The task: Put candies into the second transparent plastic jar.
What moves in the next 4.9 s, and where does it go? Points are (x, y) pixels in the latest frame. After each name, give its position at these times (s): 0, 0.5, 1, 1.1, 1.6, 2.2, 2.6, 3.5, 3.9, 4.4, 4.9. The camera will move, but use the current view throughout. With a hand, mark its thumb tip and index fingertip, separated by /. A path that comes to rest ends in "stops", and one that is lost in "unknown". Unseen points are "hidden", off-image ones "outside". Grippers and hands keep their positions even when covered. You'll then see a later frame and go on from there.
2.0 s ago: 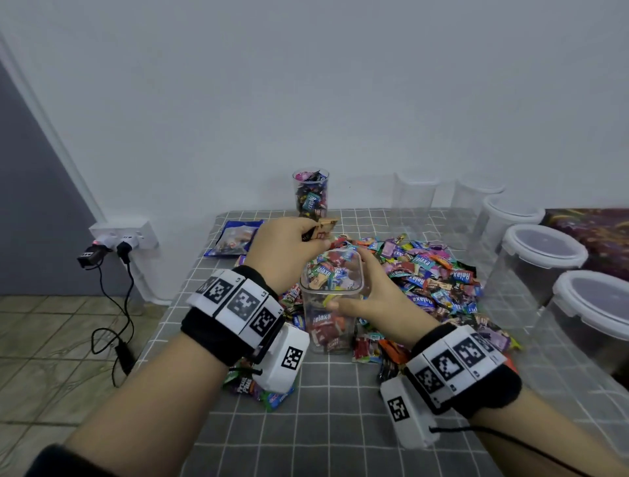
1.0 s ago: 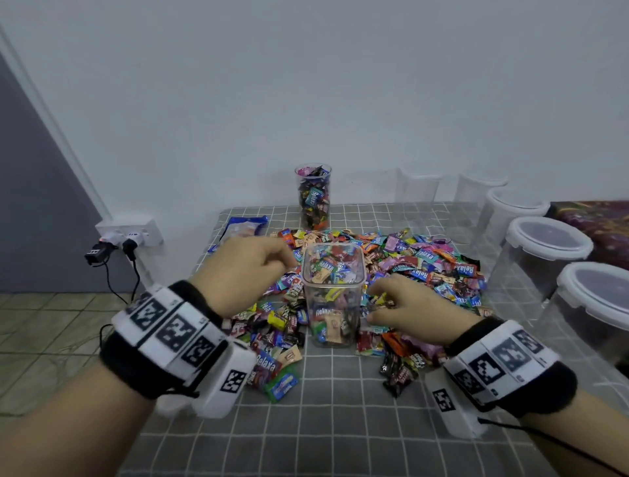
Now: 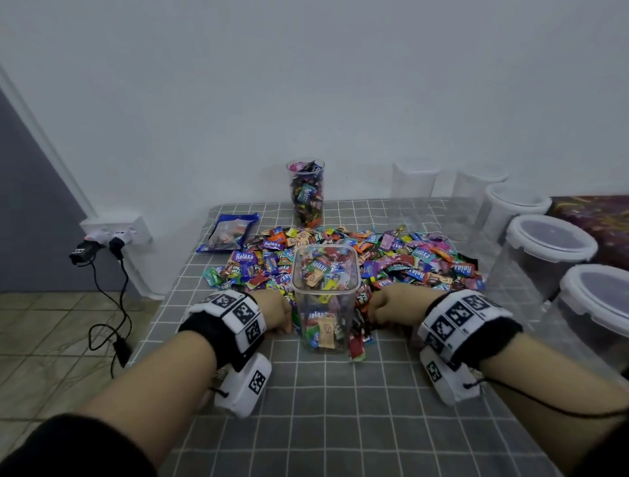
handful of wrapped candies: hidden hidden hidden hidden hidden hidden hidden hidden (368, 282) (379, 239) (332, 247)
left hand: (285, 323)/(288, 334) (271, 369)/(269, 380) (250, 333)/(252, 347) (236, 317)/(239, 330) (268, 358)/(262, 367) (292, 288)/(279, 294) (307, 321)/(293, 259) (286, 292)/(279, 304) (285, 281)/(274, 292) (286, 270)/(276, 280) (291, 270)/(280, 281)
right hand: (374, 316)/(369, 323) (468, 388)/(475, 402) (394, 330)/(395, 329) (391, 325)/(391, 326) (396, 359)/(399, 368) (386, 284)/(390, 292) (355, 312)/(361, 263) (359, 297)/(361, 285) (365, 279)/(368, 279) (379, 232)/(382, 231) (327, 249)/(329, 244)

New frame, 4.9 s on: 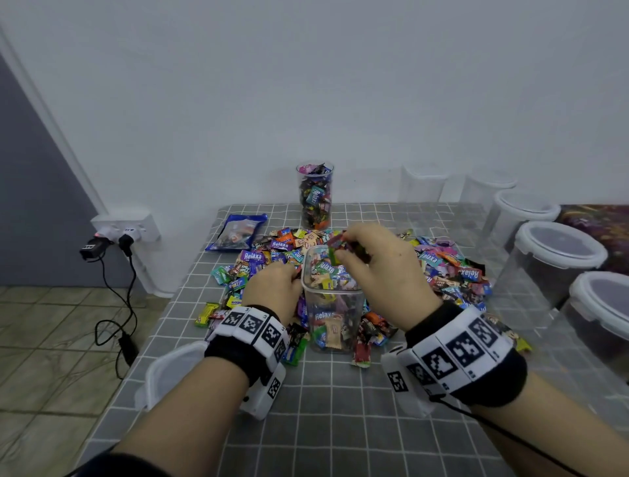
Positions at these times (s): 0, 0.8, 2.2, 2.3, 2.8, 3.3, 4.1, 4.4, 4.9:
handful of wrapped candies: (296, 273) (277, 268) hidden hidden hidden hidden hidden hidden hidden
handful of wrapped candies: hidden hidden hidden hidden hidden hidden (394, 291) (396, 282) (373, 228)
left hand: (301, 270)/(289, 281) (283, 266)/(280, 278) (300, 238)/(310, 218) (292, 247)/(297, 221) (293, 345)/(284, 275) (300, 337)/(298, 294) (294, 291)/(285, 294) (291, 287)/(282, 290) (290, 284)/(284, 286)
right hand: (339, 249)/(340, 245) (322, 302)/(343, 250) (328, 313)/(339, 253) (357, 315)/(356, 256) (426, 349)/(401, 280) (391, 324)/(371, 277) (397, 288)/(392, 290) (396, 278)/(393, 278) (375, 229)/(366, 229)

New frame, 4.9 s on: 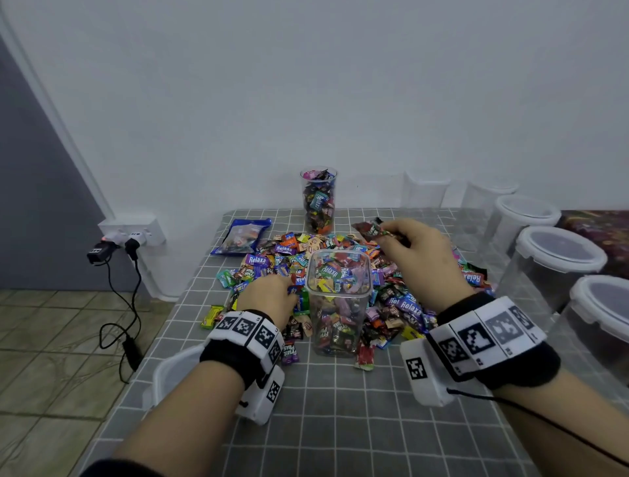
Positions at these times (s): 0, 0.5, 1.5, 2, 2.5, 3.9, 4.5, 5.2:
handful of wrapped candies: (376, 232) (352, 252) hidden hidden hidden hidden hidden hidden
handful of wrapped candies: (294, 289) (295, 288) (281, 252) (331, 239) (349, 265) hidden hidden hidden
handful of wrapped candies: hidden hidden hidden hidden hidden hidden (371, 309) (385, 279)
left hand: (295, 287)/(288, 289) (297, 287)/(289, 289) (290, 249)/(282, 260) (337, 237)/(324, 242) (356, 269)/(371, 247) (303, 334)/(309, 276) (296, 312)/(291, 312) (292, 285)/(295, 280)
right hand: (378, 233)/(369, 233) (352, 254)/(336, 243) (333, 299)/(360, 243) (335, 303)/(351, 257) (332, 303)/(348, 257) (367, 334)/(358, 273) (365, 315)/(354, 300) (384, 282)/(379, 278)

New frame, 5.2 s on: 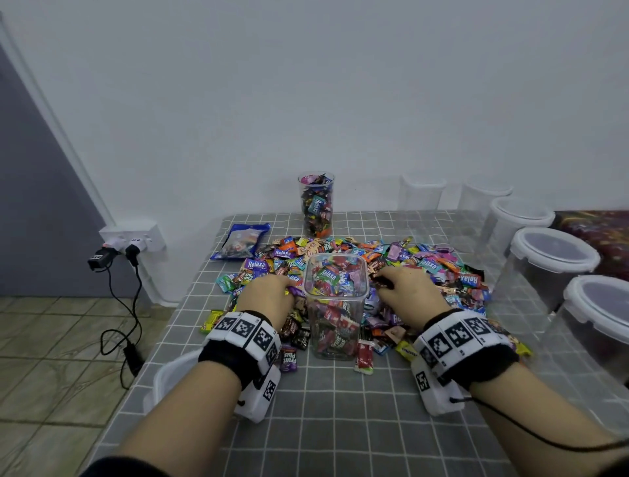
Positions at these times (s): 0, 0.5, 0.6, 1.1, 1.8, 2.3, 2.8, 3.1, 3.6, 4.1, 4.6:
handful of wrapped candies: (382, 282) (371, 227) (357, 235) (345, 266) hidden hidden hidden hidden hidden hidden hidden
handful of wrapped candies: (294, 291) (287, 282) (286, 279) (284, 273) (314, 242) (338, 259) hidden hidden hidden hidden hidden
left hand: (290, 289)/(294, 283) (285, 276)/(283, 268) (285, 273)/(283, 264) (285, 269)/(287, 263) (326, 241)/(326, 236) (355, 262)/(345, 245) (310, 227)/(319, 223) (288, 289)/(285, 247) (302, 338)/(296, 280) (299, 331)/(303, 306) (288, 307)/(290, 311)
right hand: (381, 285)/(376, 281) (362, 229)/(358, 214) (348, 238)/(342, 222) (338, 272)/(324, 237) (329, 311)/(344, 263) (325, 310)/(341, 259) (340, 329)/(344, 265) (372, 339)/(372, 268) (369, 342)/(369, 279) (370, 333)/(367, 301) (382, 305)/(379, 303)

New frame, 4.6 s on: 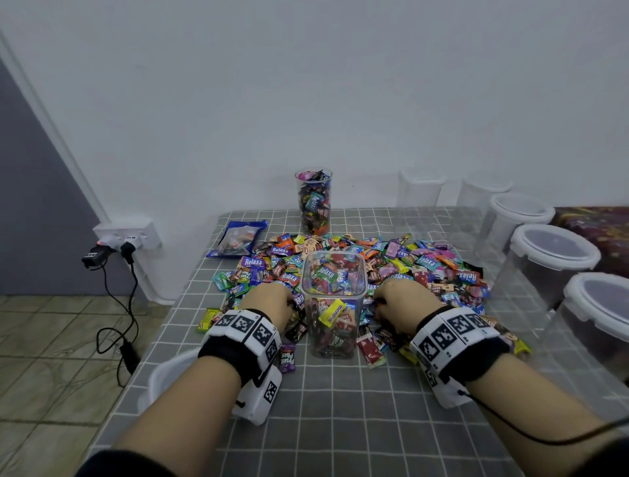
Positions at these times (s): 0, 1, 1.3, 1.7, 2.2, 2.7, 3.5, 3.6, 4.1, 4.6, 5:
handful of wrapped candies: (377, 303) (397, 249) (374, 221) (332, 253) (326, 270) (326, 286) hidden hidden hidden hidden hidden
handful of wrapped candies: hidden (286, 274) (287, 274) (285, 274) (284, 272) (282, 237) (338, 266) hidden hidden hidden hidden
left hand: (286, 306)/(287, 310) (288, 272)/(289, 262) (289, 275)/(292, 269) (289, 274)/(293, 273) (288, 272)/(290, 262) (288, 239)/(294, 237) (352, 264)/(359, 250) (353, 256)/(359, 250) (290, 260)/(289, 247) (300, 301)/(271, 262) (308, 311)/(289, 281)
right hand: (380, 303)/(377, 301) (401, 250)/(390, 248) (376, 203)/(360, 203) (336, 239)/(322, 236) (319, 258)/(312, 254) (323, 300)/(349, 240) (323, 312)/(337, 260) (322, 312)/(335, 258) (362, 329)/(358, 269) (378, 291)/(402, 255) (363, 308)/(377, 270)

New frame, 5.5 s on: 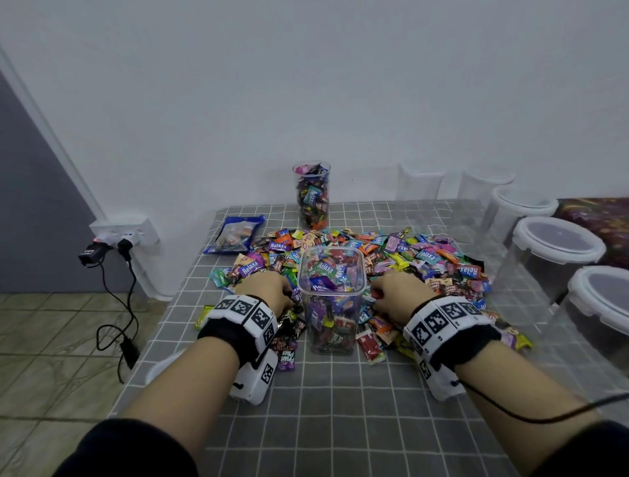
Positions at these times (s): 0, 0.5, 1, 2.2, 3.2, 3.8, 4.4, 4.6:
handful of wrapped candies: (375, 292) (381, 282) (396, 264) hidden hidden hidden hidden hidden
handful of wrapped candies: (289, 292) (283, 278) (276, 268) (281, 245) (342, 268) hidden hidden hidden
left hand: (293, 299)/(286, 298) (287, 279)/(283, 279) (282, 263)/(280, 262) (286, 240)/(288, 237) (344, 263)/(354, 249) (281, 246)/(298, 233) (300, 348)/(291, 286) (296, 355)/(296, 291)
right hand: (376, 299)/(378, 297) (385, 284)/(379, 286) (399, 262)/(395, 266) (341, 270)/(328, 238) (329, 307)/(338, 266) (333, 310)/(337, 256) (365, 352)/(355, 278) (365, 356)/(353, 284)

